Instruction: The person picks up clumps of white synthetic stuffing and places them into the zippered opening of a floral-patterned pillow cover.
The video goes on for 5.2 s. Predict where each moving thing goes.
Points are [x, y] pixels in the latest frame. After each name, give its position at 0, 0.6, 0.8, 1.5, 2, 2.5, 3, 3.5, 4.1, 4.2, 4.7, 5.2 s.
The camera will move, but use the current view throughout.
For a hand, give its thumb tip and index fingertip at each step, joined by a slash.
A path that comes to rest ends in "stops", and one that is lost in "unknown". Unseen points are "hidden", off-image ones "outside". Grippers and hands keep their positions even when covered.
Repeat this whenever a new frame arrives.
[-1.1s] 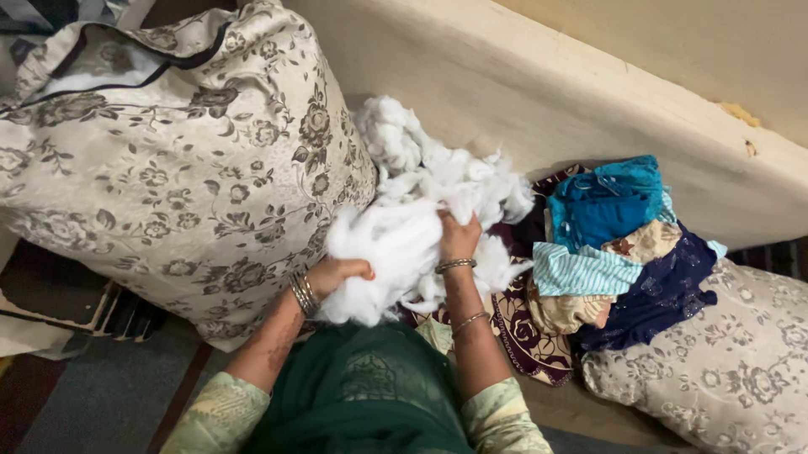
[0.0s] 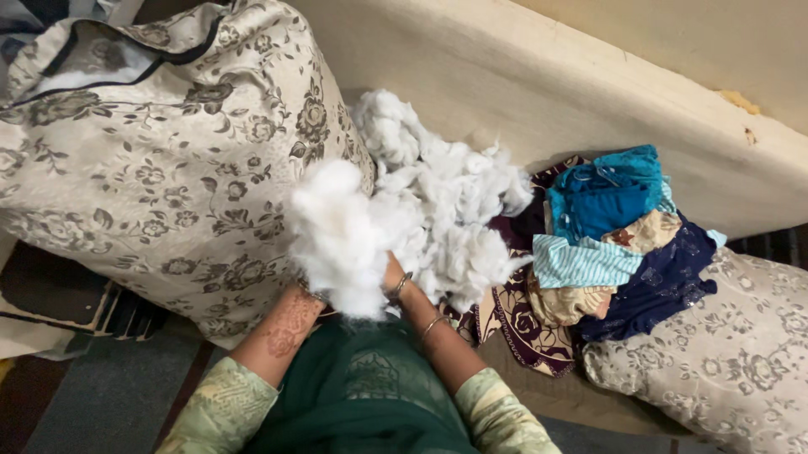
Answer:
floral zippered pillow cover: [189, 170] [189, 170] [189, 170] [189, 170] [189, 170] [211, 200] [305, 246] [310, 252] [301, 209] [313, 224] [299, 231] [312, 210]
clump of white stuffing: [343, 237] [321, 241] [324, 230] [359, 234] [354, 222] [438, 87] [307, 219] [304, 225] [306, 184] [306, 184] hidden hidden
clump of white stuffing: hidden hidden hidden hidden hidden hidden hidden hidden hidden hidden [414, 254] [428, 240]
left hand: [340, 220]/[355, 216] [316, 212]/[333, 205] [300, 206]/[316, 200] [344, 221]/[359, 219] [341, 231]/[351, 215] [251, 211]/[230, 210] [277, 222]/[254, 192] [270, 232]/[253, 189] [389, 237]/[366, 184] [391, 246]/[365, 194] [297, 238]/[278, 202] [326, 246]/[316, 201]
right hand: [361, 262]/[360, 235] [346, 281]/[333, 277] [380, 257]/[371, 252] [416, 222]/[403, 216] [367, 229]/[362, 209] [427, 146]/[422, 130] [343, 224]/[336, 214] [330, 235]/[325, 216] [466, 240]/[468, 217] [474, 260]/[478, 243] [414, 323]/[398, 297] [411, 281]/[413, 270]

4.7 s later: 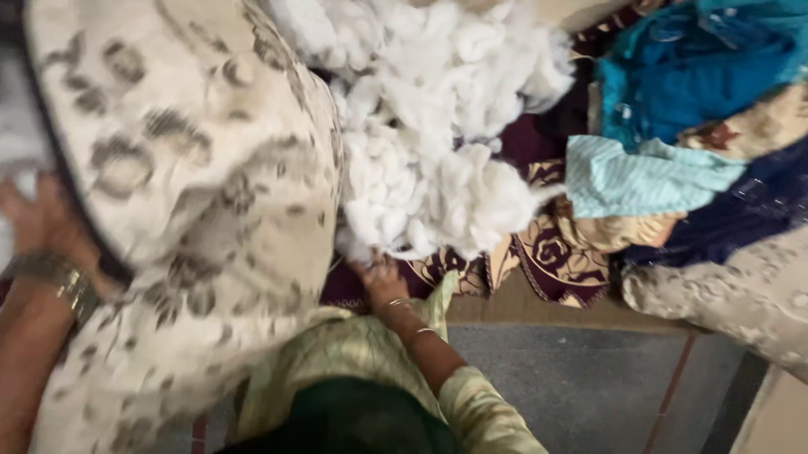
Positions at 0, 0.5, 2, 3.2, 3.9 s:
floral zippered pillow cover: [158, 221] [155, 194] outside stops
clump of white stuffing: [381, 195] [400, 175] [246, 297] [197, 324] [204, 363]
left hand: [160, 231]/[110, 175] [204, 241]/[172, 169] [196, 385]/[169, 339] [122, 349]/[83, 316] [183, 380]/[170, 362]
right hand: [382, 289]/[360, 256] [379, 232]/[384, 214] [292, 299]/[281, 253] [310, 310]/[283, 280] [261, 384]/[220, 355]

